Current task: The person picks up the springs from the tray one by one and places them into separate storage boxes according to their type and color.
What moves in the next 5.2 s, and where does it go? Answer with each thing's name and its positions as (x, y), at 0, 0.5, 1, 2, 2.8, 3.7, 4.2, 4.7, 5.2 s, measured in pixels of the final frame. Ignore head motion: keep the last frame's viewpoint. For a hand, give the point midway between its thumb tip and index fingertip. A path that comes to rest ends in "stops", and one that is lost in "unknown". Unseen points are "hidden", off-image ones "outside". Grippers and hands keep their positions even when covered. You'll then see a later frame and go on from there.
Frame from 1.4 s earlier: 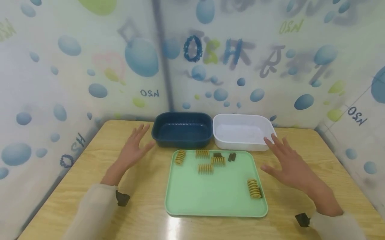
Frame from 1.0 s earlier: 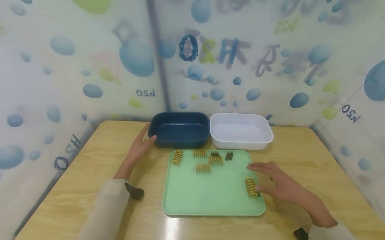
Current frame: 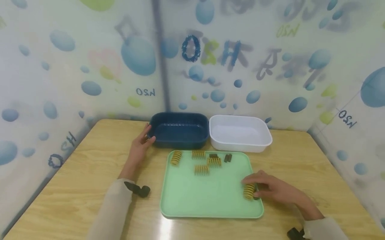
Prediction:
yellow coil spring: (249, 191) (250, 190) (249, 189) (249, 190) (242, 171) (222, 140) (213, 132) (200, 129) (187, 127)
right hand: (246, 189) (246, 190) (246, 187) (245, 189) (240, 172) (219, 142) (209, 133) (196, 130) (184, 127)

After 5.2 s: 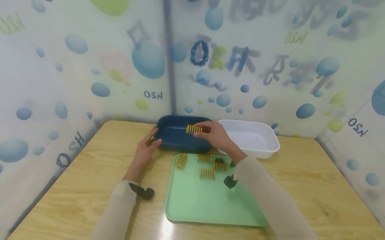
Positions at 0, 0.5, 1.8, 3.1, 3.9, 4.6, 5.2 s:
yellow coil spring: (194, 129) (187, 127) (186, 129) (188, 134) (186, 134) (187, 133) (188, 128)
right hand: (190, 130) (183, 128) (181, 129) (184, 135) (183, 135) (185, 133) (190, 125)

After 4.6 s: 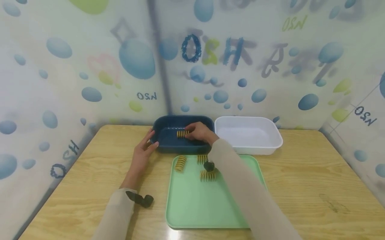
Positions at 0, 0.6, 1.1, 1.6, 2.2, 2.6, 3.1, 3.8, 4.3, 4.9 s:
right hand: (182, 133) (186, 125) (206, 135) (222, 151) (219, 163) (219, 165) (219, 167) (218, 170) (217, 171) (216, 167)

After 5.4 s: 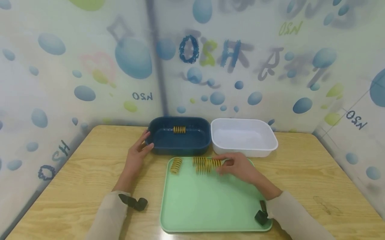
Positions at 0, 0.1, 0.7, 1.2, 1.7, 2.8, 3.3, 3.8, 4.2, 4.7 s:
yellow coil spring: (214, 163) (214, 162) (208, 153) (201, 143) (195, 138) (172, 133) (168, 134) (163, 137) stops
right hand: (211, 165) (211, 163) (206, 155) (198, 145) (192, 139) (170, 135) (165, 135) (160, 138) stops

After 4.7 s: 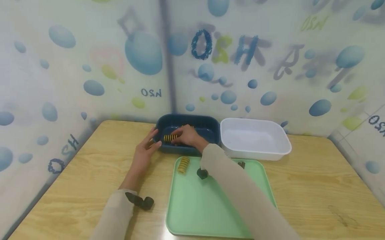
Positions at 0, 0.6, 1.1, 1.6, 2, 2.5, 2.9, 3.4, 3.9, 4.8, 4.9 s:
yellow coil spring: (170, 138) (170, 137) (170, 132) (171, 129) stops
small dark brown spring: (275, 215) (275, 215) (275, 215) (275, 215) (275, 215) (275, 215) (275, 215) (275, 215) (275, 215) (271, 205) (271, 205)
right hand: (168, 139) (168, 137) (171, 129) (177, 117) (194, 118) (236, 142) (253, 164) (261, 194) (267, 210) (266, 202) (266, 202)

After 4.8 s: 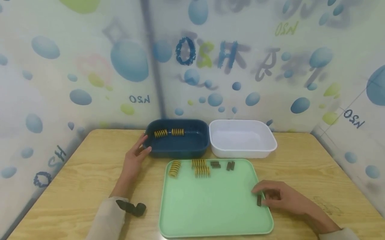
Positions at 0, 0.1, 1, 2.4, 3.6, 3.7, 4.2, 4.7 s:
small dark brown spring: (259, 200) (259, 200) (251, 192) (249, 189) (249, 155) (248, 151) (242, 142) (236, 137)
right hand: (256, 198) (255, 198) (250, 191) (248, 190) (248, 156) (247, 152) (240, 143) (234, 139)

